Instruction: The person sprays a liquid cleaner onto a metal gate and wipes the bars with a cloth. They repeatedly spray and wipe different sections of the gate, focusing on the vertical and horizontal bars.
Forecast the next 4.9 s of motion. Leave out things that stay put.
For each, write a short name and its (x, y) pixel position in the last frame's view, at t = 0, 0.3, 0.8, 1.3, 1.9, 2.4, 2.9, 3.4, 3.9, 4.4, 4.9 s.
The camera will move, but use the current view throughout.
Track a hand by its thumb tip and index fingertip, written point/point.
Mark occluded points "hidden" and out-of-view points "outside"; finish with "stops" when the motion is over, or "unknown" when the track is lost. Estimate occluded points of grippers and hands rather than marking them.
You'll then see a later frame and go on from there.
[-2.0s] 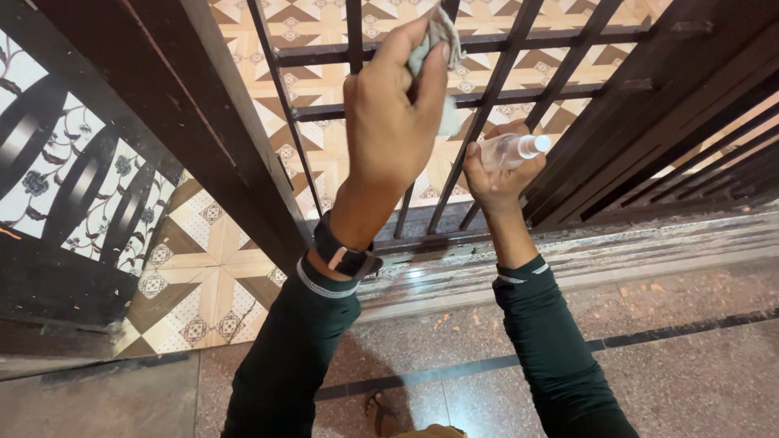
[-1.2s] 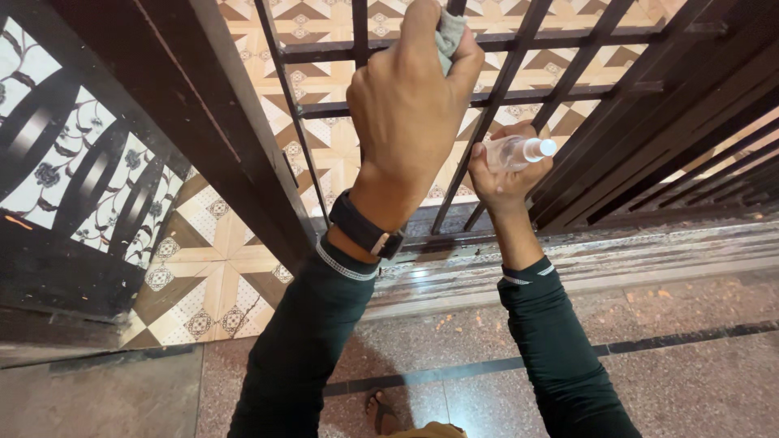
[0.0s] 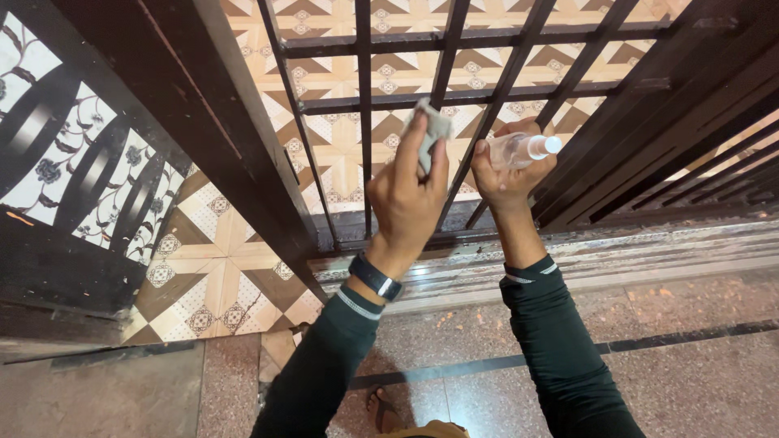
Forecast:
pale grey-green cloth: (430, 131) (430, 143) (424, 157) (412, 219) (407, 237) (364, 162) (373, 149) (373, 198) (374, 231) (376, 227) (374, 134)
left hand: (445, 143)/(420, 111) (442, 141)/(430, 117) (432, 150)/(420, 141) (415, 210)/(406, 203) (410, 232)/(399, 220) (369, 164)/(350, 139) (373, 140)/(369, 133) (373, 191)/(365, 183) (374, 224)/(363, 216) (380, 222)/(377, 217) (376, 120)/(370, 122)

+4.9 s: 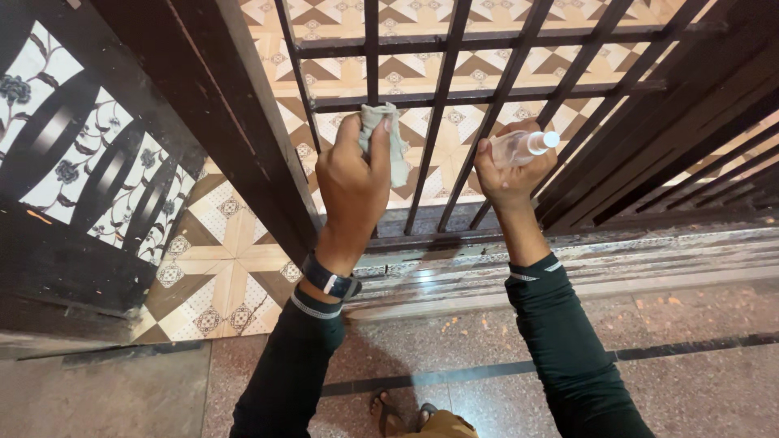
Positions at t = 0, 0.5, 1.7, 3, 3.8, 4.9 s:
pale grey-green cloth: (382, 134) (382, 154) (380, 234) (388, 140) (384, 215) (326, 129)
left hand: (384, 121)/(378, 122) (385, 148)/(377, 142) (382, 226)/(372, 220) (388, 133)/(380, 123) (385, 208)/(376, 200) (330, 123)/(315, 102)

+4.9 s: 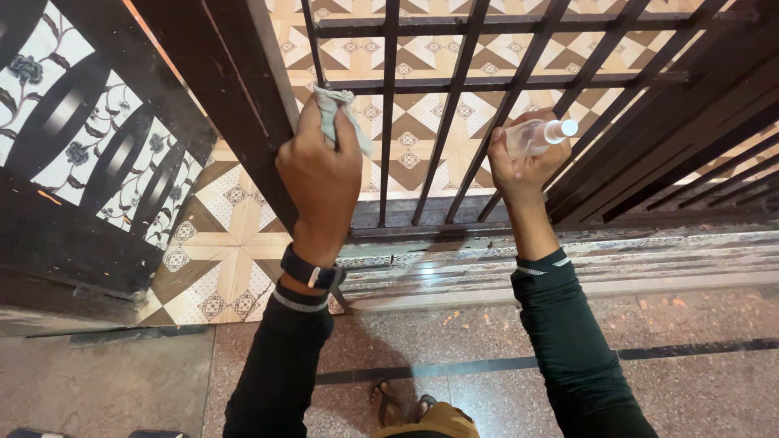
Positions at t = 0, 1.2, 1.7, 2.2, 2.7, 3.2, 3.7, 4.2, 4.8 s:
pale grey-green cloth: (336, 113) (356, 218) (344, 170) (330, 54) (335, 76) (322, 80) (314, 5) (328, 81) (340, 126)
clear spray bottle with white nozzle: (537, 136) (537, 131) (538, 136) (537, 145) (539, 149) stops
left hand: (340, 107)/(326, 85) (355, 214)/(348, 210) (348, 168)/(347, 159) (323, 45)/(325, 34) (335, 85)/(319, 58) (336, 80)/(337, 51) (335, 8)/outside (341, 72)/(348, 57) (354, 120)/(355, 116)
right hand: (494, 126)/(517, 125) (493, 122)/(516, 118) (494, 126)/(515, 126) (495, 133)/(519, 133) (499, 134)/(522, 131) (497, 138)/(527, 132) (500, 140)/(557, 137) (498, 139)/(547, 135) (500, 139)/(559, 132)

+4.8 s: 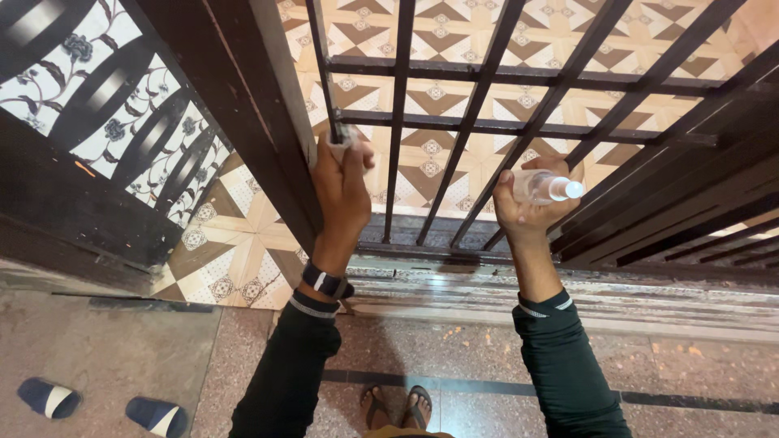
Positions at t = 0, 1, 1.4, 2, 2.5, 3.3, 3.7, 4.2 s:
pale grey-green cloth: (342, 142) (351, 211) (355, 231) (372, 261) (380, 250) (469, 259) (374, 250) (456, 258)
left hand: (355, 139)/(359, 134) (369, 201)/(360, 210) (370, 227)/(361, 220) (362, 248)/(369, 247) (384, 245)/(383, 231) (474, 257)/(476, 252) (383, 246)/(386, 219) (464, 261)/(471, 252)
right hand: (503, 169)/(561, 170) (505, 167)/(559, 171) (503, 165)/(559, 165) (499, 165)/(568, 157) (493, 164)/(543, 154) (493, 168)/(527, 163) (496, 166)/(539, 161) (496, 165)/(534, 161)

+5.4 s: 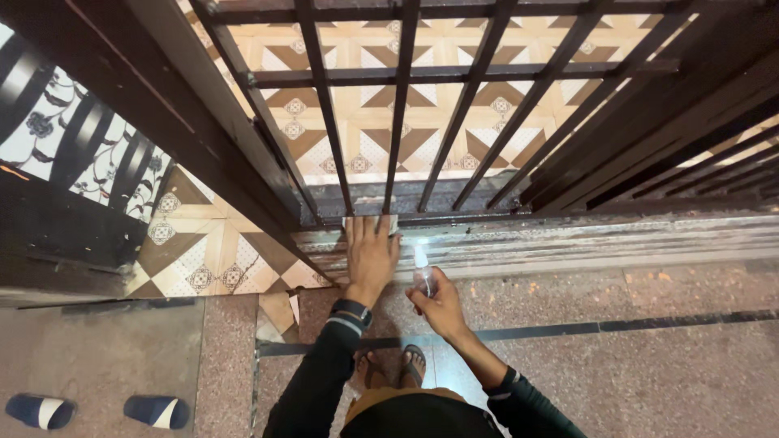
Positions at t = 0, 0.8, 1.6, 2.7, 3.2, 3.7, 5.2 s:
pale grey-green cloth: (371, 224) (492, 210) (359, 204) (407, 216) (379, 203) (466, 200) (216, 84)
clear spray bottle with white nozzle: (424, 275) (480, 254) (447, 258) (444, 265) (442, 268) (454, 269) (458, 154)
left hand: (397, 239)/(386, 217) (488, 238)/(500, 211) (394, 235)/(370, 192) (409, 245)/(415, 225) (395, 234)/(389, 202) (473, 228)/(481, 200) (230, 78)/(207, 88)
right hand: (408, 293)/(416, 286) (477, 260)/(475, 238) (444, 264)/(435, 243) (441, 270)/(434, 248) (439, 275)/(433, 255) (451, 273)/(445, 255) (440, 165)/(456, 136)

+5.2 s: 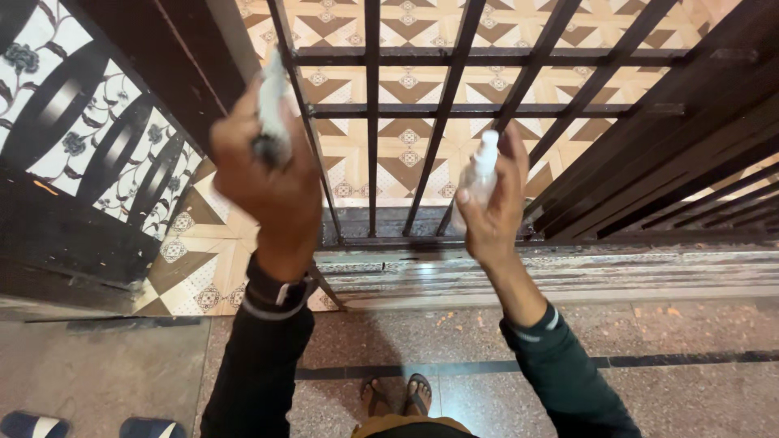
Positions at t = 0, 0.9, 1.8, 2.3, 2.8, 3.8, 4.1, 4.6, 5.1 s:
pale grey-green cloth: (273, 107) (310, 87) (310, 121) (312, 77) (307, 54) (319, 134) (323, 163) (332, 157) (316, 116)
clear spray bottle with white nozzle: (480, 175) (471, 171) (468, 167) stops
left hand: (285, 102)/(265, 111) (315, 86)/(309, 69) (322, 121)/(329, 107) (319, 89)/(319, 71) (317, 70)/(308, 36) (330, 139)/(315, 124) (341, 164)/(319, 152) (352, 142)/(329, 121) (322, 119)/(297, 69)
right hand: (463, 185)/(478, 159) (438, 161)/(476, 146) (433, 156)/(470, 145) stops

